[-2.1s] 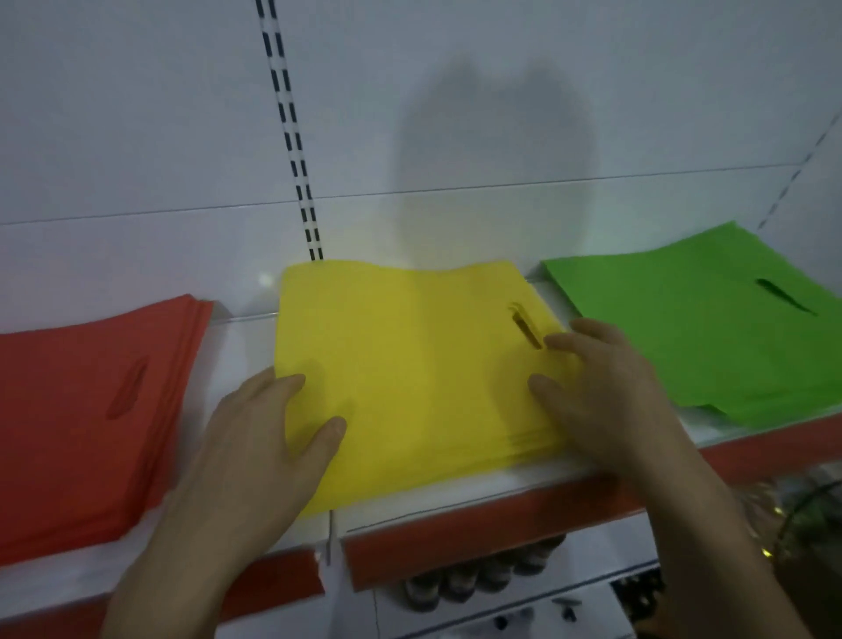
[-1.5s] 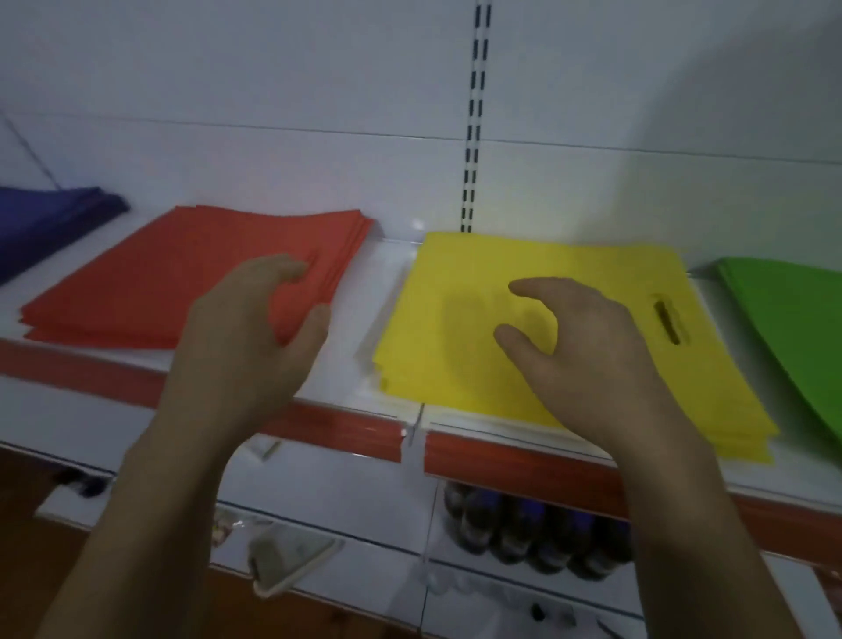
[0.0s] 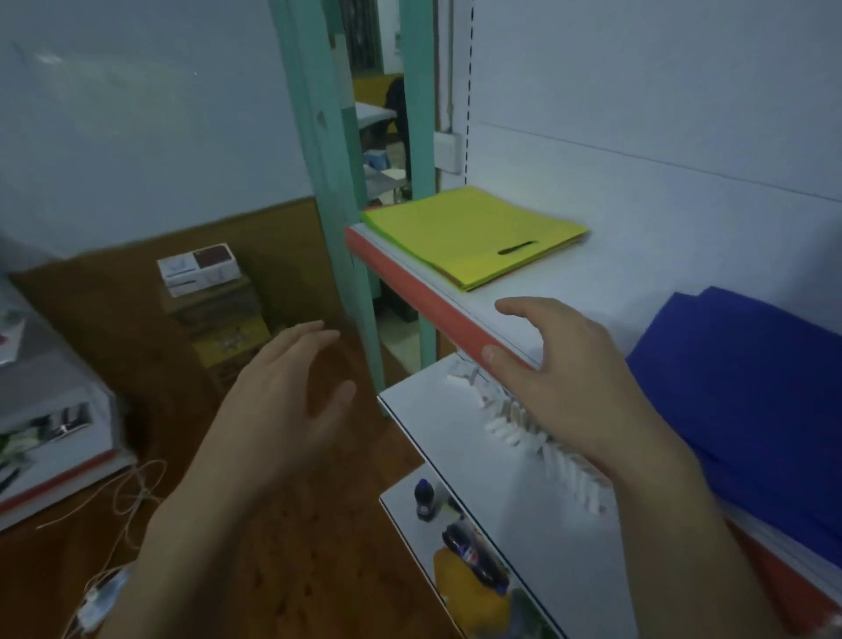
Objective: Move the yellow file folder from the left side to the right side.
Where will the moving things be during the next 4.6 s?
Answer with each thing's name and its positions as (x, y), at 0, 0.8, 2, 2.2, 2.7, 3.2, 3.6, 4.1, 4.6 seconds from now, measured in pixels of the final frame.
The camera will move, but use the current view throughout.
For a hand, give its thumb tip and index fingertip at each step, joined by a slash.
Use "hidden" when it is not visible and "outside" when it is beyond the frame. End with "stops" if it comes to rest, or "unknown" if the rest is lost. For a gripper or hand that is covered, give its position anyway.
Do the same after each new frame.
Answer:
yellow bag-like folder: (474, 233) (444, 209) (450, 217) (455, 212) (550, 214) outside hidden hidden hidden
green bag-like folder: hidden (429, 263) (426, 272) (432, 268) (500, 301) (759, 612) hidden hidden hidden
left hand: (355, 385)/(341, 331) (419, 227)/(438, 224) (415, 207)/(421, 193) (414, 201)/(425, 189) (482, 200)/(488, 181) (705, 337)/(715, 279) outside unknown
right hand: (486, 344)/(497, 294) (485, 252)/(519, 238) (515, 258)/(518, 247) (528, 246)/(526, 235) (649, 298)/(658, 282) unknown

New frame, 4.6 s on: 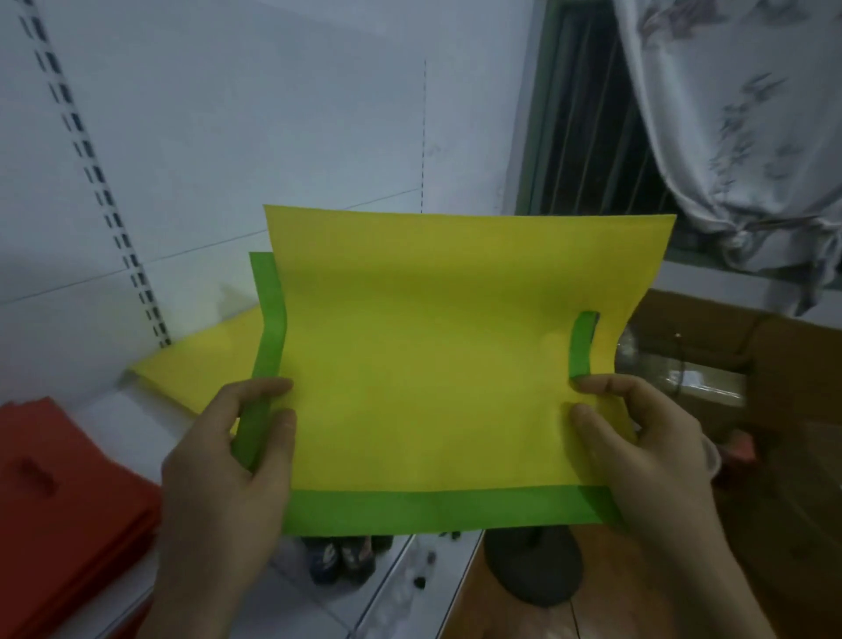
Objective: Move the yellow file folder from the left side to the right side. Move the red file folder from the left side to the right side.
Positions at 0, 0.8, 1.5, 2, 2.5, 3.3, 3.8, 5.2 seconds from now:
yellow bag-like folder: (447, 353) (436, 254) (413, 263) (323, 320) (301, 356) (302, 331) stops
green bag-like folder: (447, 510) (477, 281) (374, 274) stops
left hand: (292, 418)/(297, 399) (417, 271)/(409, 265) (397, 267)/(399, 267) (285, 346)/(282, 340) (268, 400)/(218, 390) (163, 506)/(91, 509) unknown
right hand: (574, 405)/(576, 388) (494, 226)/(496, 215) (463, 229)/(464, 231) (390, 264)/(383, 248) (379, 309)/(369, 300) (279, 384)/(256, 373) outside unknown

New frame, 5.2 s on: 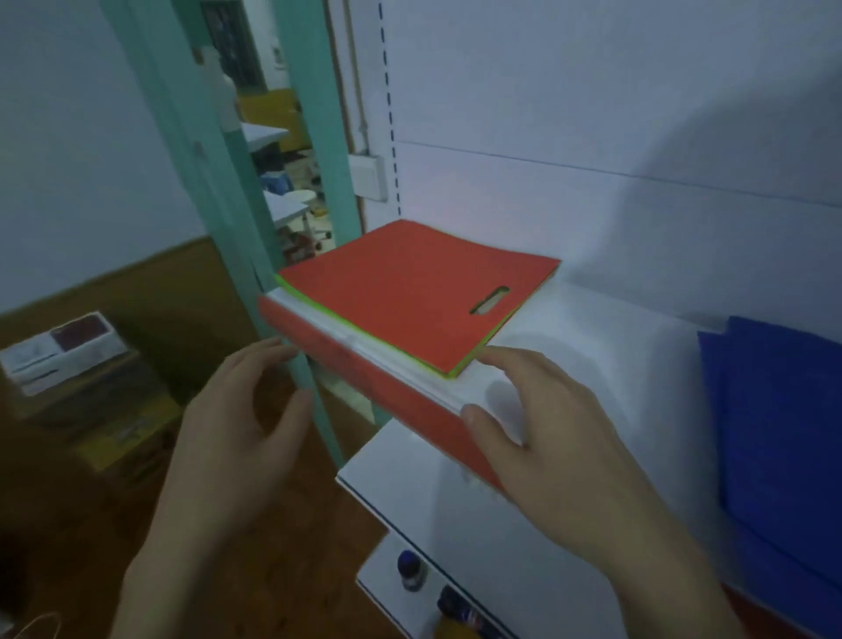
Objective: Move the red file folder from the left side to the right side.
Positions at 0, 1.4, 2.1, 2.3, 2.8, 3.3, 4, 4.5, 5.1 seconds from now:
red bag-like folder: (421, 287) (437, 293) (451, 297) (493, 273) outside hidden hidden hidden hidden
green bag-like folder: (368, 335) (410, 334) (384, 336) (401, 336) outside hidden hidden hidden hidden
left hand: (312, 392)/(302, 345) (357, 259)/(376, 255) (372, 270)/(376, 234) (395, 239)/(390, 214) (778, 408)/(788, 412) unknown
right hand: (470, 397)/(473, 340) (480, 303)/(545, 268) (502, 312)/(510, 287) (568, 307)/(602, 285) unknown

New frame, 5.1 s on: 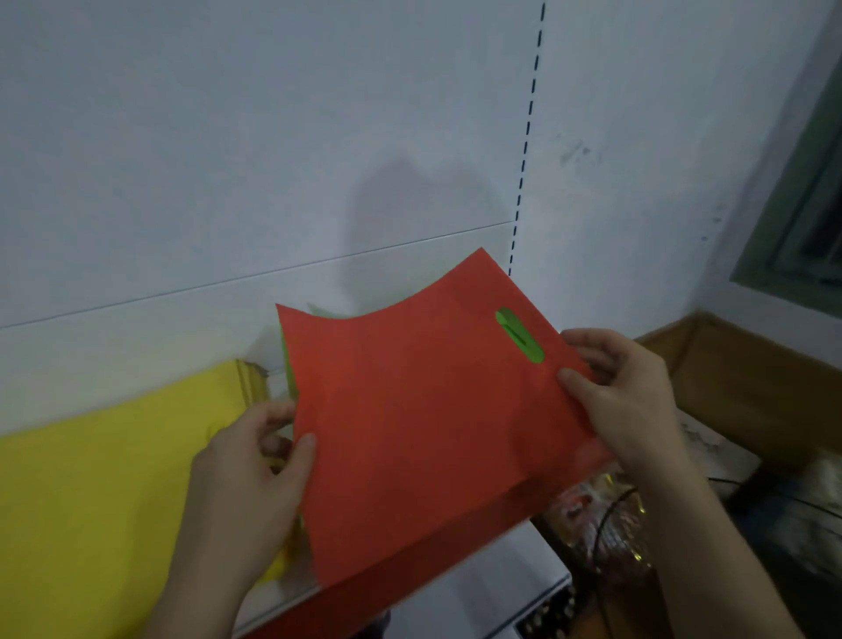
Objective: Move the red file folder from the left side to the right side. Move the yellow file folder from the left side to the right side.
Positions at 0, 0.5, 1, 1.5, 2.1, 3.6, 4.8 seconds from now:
red bag-like folder: (434, 415) (435, 415) (332, 436) outside outside hidden hidden
green bag-like folder: (518, 336) (314, 411) stops
left hand: (320, 434)/(313, 417) (327, 424)/(327, 415) (138, 465)/(145, 463) outside unknown
right hand: (562, 378)/(561, 340) (563, 367)/(553, 341) (472, 390)/(459, 382) (21, 550)/outside outside unknown

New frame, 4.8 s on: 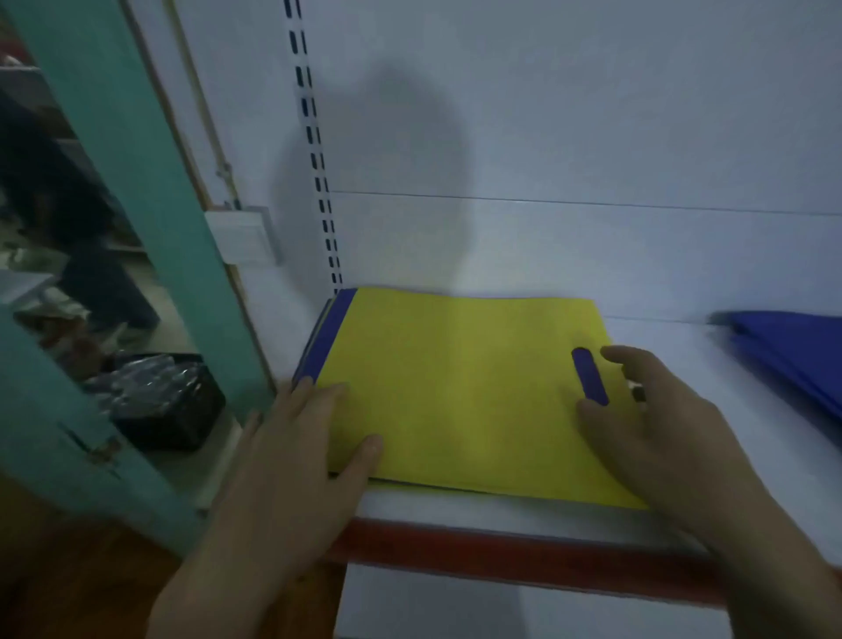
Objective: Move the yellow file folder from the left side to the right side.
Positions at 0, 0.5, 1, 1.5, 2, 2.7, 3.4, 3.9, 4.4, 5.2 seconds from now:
yellow bag-like folder: (467, 393) (509, 393) (511, 371) (560, 349) (734, 340) outside outside outside outside outside
blue bag-like folder: (326, 336) (361, 327) (472, 485) (546, 495) (783, 519) outside (832, 390) stops
left hand: (385, 430)/(352, 371) (400, 422)/(399, 375) (401, 435)/(403, 392) (442, 372)/(431, 347) (727, 391)/(750, 357) outside outside outside outside outside
right hand: (581, 406)/(597, 351) (596, 415)/(615, 364) (612, 403)/(624, 366) (723, 394)/(733, 366) outside outside outside outside unknown

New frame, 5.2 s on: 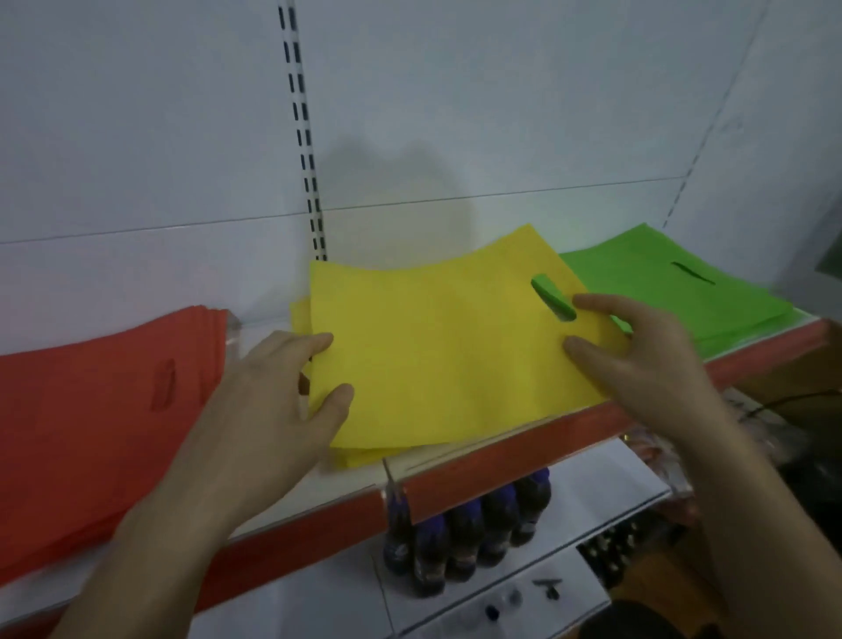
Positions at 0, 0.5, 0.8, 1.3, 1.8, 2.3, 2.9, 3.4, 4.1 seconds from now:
left hand: (353, 385)/(337, 326) (386, 403)/(343, 373) (386, 398)/(345, 379) (375, 391)/(344, 380) outside unknown
right hand: (565, 341)/(572, 302) (547, 335)/(537, 298) (552, 333)/(532, 313) (548, 328)/(533, 299) (125, 576)/(100, 522) unknown

